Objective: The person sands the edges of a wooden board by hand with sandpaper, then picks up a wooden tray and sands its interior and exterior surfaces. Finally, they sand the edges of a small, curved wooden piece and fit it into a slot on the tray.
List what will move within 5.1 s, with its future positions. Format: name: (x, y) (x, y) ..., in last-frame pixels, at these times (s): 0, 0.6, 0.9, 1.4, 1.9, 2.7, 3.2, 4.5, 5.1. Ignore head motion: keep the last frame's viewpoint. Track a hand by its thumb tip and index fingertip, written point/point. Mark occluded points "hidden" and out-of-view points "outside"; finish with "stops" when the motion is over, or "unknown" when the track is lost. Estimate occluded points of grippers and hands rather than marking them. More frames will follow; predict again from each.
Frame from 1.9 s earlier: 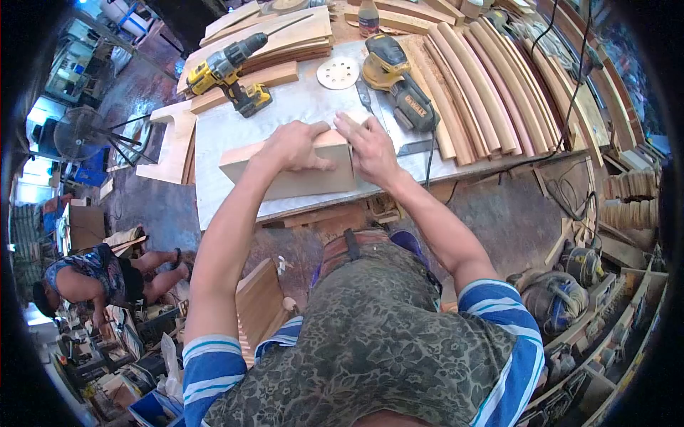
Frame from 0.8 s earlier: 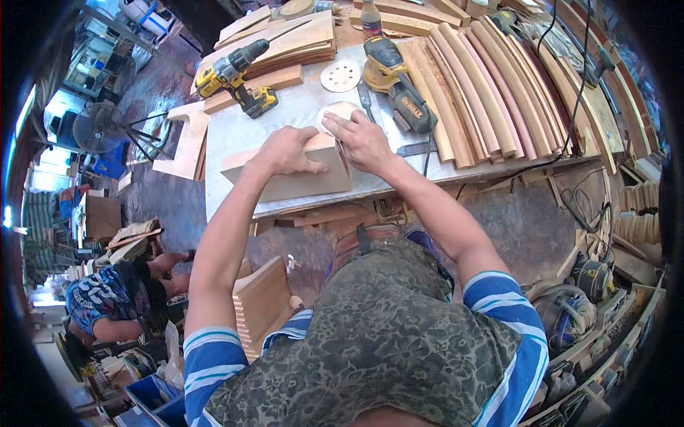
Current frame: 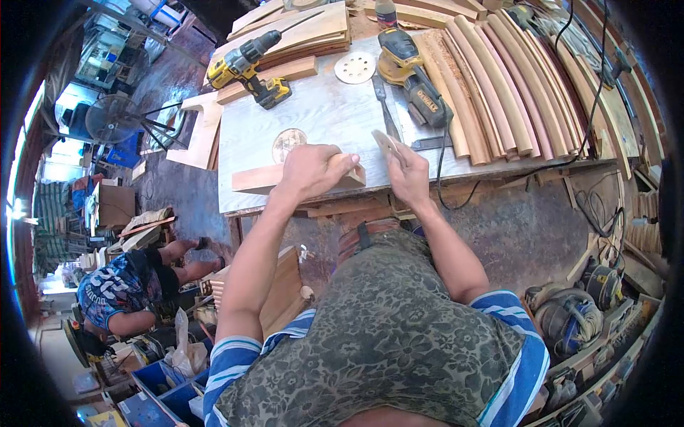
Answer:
light wooden tray with handle slots: (295, 177) (301, 174) (294, 183) (280, 188) (270, 191) (268, 193) (256, 197) (301, 174) (312, 169)
white sandpaper disc: (386, 145) (395, 154) (370, 162) (331, 191) (323, 187) (343, 155) (312, 167) (386, 216) (374, 213)
left hand: (355, 160)/(337, 163) (331, 190)/(324, 175) (327, 206)/(328, 193) (314, 217)/(313, 205) (305, 218)/(296, 207) (295, 222)/(288, 208) (265, 224)/(256, 200) (334, 215)/(338, 193) (341, 148)/(331, 127)
right hand: (391, 153)/(385, 134) (398, 175)/(388, 153) (373, 186)/(353, 164) (329, 214)/(308, 193) (324, 212)/(303, 191) (343, 182)/(319, 159) (332, 192)/(304, 170) (378, 196)/(382, 195) (360, 195)/(374, 198)

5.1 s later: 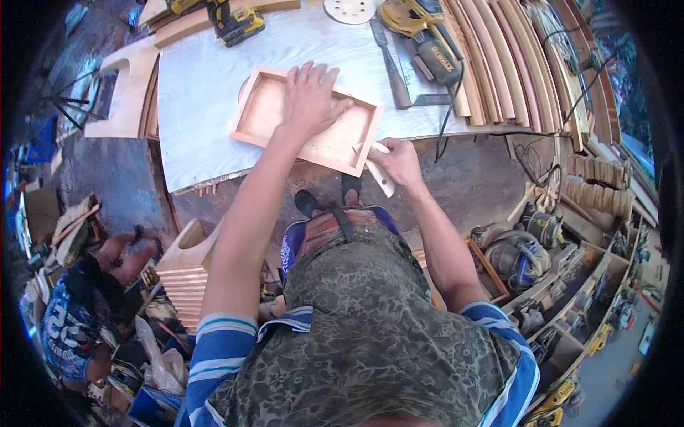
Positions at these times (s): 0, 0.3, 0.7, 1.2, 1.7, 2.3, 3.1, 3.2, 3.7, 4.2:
white sandpaper disc: (379, 171) (382, 166) (382, 158) (388, 153) (390, 148) (386, 139) (384, 132) (383, 138) stops
left hand: (347, 96)/(336, 71) (351, 106)/(337, 85) (351, 104)/(336, 83) stops
right hand: (365, 151)/(375, 154) (365, 146)/(377, 149) (366, 131)/(381, 142) (377, 123)/(385, 132) (384, 119)/(388, 126) (387, 140)/(378, 128) (384, 142)/(378, 124) (385, 148)/(378, 128) (384, 149)/(378, 127) (380, 151)/(378, 130)

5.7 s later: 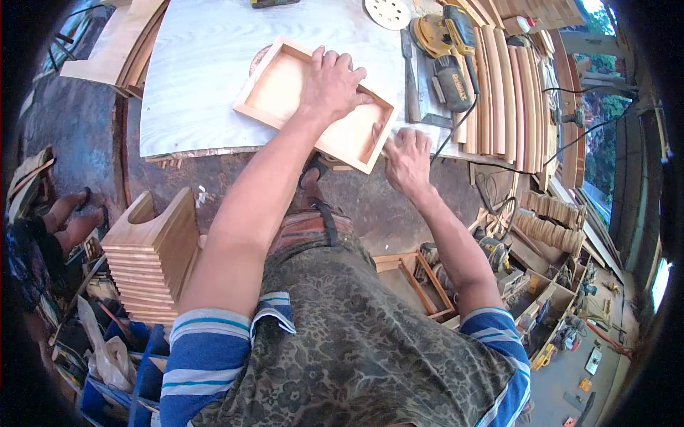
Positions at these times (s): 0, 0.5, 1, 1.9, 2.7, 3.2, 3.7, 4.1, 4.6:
light wooden tray with handle slots: (316, 105) (317, 104) (316, 104) (316, 105) (317, 100) (321, 96) (332, 102) (337, 102) (341, 94)
white sandpaper disc: (388, 142) (389, 142) (385, 155) (392, 175) (388, 153) (382, 150) (376, 145) (374, 144) (374, 138)
left hand: (369, 100)/(358, 77) (370, 100)/(358, 77) (368, 98)/(357, 75) (368, 98)/(358, 74) (370, 98)/(358, 74) (377, 100)/(369, 74) (367, 140)/(357, 136) (357, 144)/(349, 138) (361, 124)/(355, 122)
right hand: (395, 156)/(382, 133) (400, 151)/(382, 126) (394, 165)/(374, 144) (384, 160)/(380, 161) (377, 152)/(385, 151) (371, 144)/(384, 147) (374, 143)/(380, 135) (369, 149)/(373, 138) (370, 139)/(377, 137)

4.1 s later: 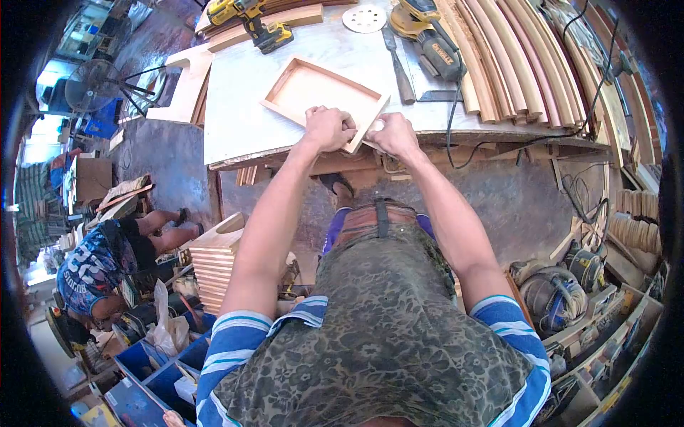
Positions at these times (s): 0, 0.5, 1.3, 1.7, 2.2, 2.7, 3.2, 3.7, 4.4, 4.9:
white sandpaper disc: (373, 131) (372, 125) (375, 126) (375, 128) (370, 123) (371, 124) (372, 122) stops
left hand: (353, 133)/(349, 131) (349, 115)/(348, 115) (355, 119)/(350, 116) (354, 117)/(349, 109) (356, 117)/(349, 105) (355, 115)/(351, 102) (353, 118)/(353, 103) (353, 120)/(353, 99) (357, 113)/(351, 97) (355, 115)/(352, 96)

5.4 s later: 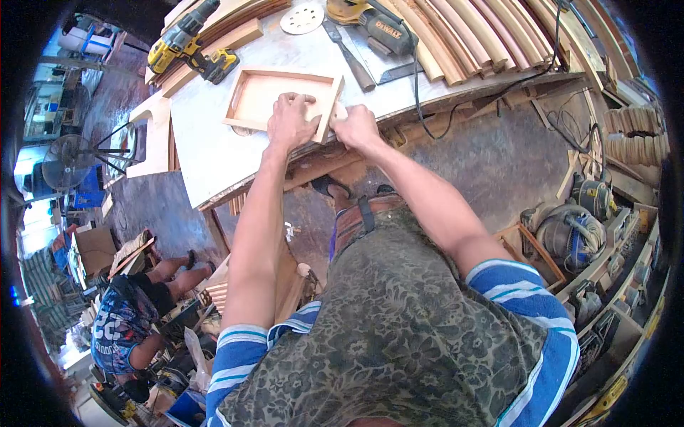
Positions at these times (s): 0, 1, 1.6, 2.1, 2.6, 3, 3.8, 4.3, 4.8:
left hand: (320, 118)/(310, 101) (303, 116)/(306, 99) (317, 113)/(303, 95) (316, 116)/(307, 97) stops
right hand: (332, 121)/(340, 125) (334, 114)/(341, 125) (331, 120)/(343, 129) (333, 128)/(340, 141) (332, 125)/(338, 137) (337, 119)/(344, 129) (333, 126)/(340, 136) (333, 130)/(341, 139) (339, 133)/(346, 133)

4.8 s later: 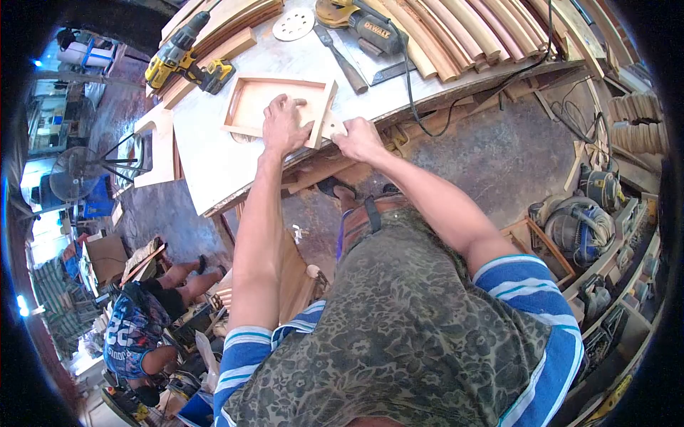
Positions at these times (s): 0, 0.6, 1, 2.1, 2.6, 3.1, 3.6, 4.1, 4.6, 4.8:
white sandpaper disc: (332, 127) (331, 123) (329, 126) (334, 126) (334, 127) (349, 123) (344, 119) (331, 134) (336, 130) (331, 127)
left hand: (312, 124)/(302, 102) (311, 123)/(303, 103) (310, 122)/(302, 104) (304, 113)/(299, 100) (303, 114)/(298, 101) (307, 112)/(302, 105) (308, 112)/(302, 108) (301, 142)/(291, 130) (321, 108)/(308, 113) (323, 106)/(309, 111)
right hand: (334, 137)/(342, 136) (329, 130)/(335, 136) (325, 130)/(329, 136) (331, 133)/(333, 134) (337, 133)/(339, 132) (353, 132)/(354, 132) (362, 123)/(343, 110) (342, 142)/(328, 127) (341, 139)/(343, 137) (336, 136)/(337, 130)

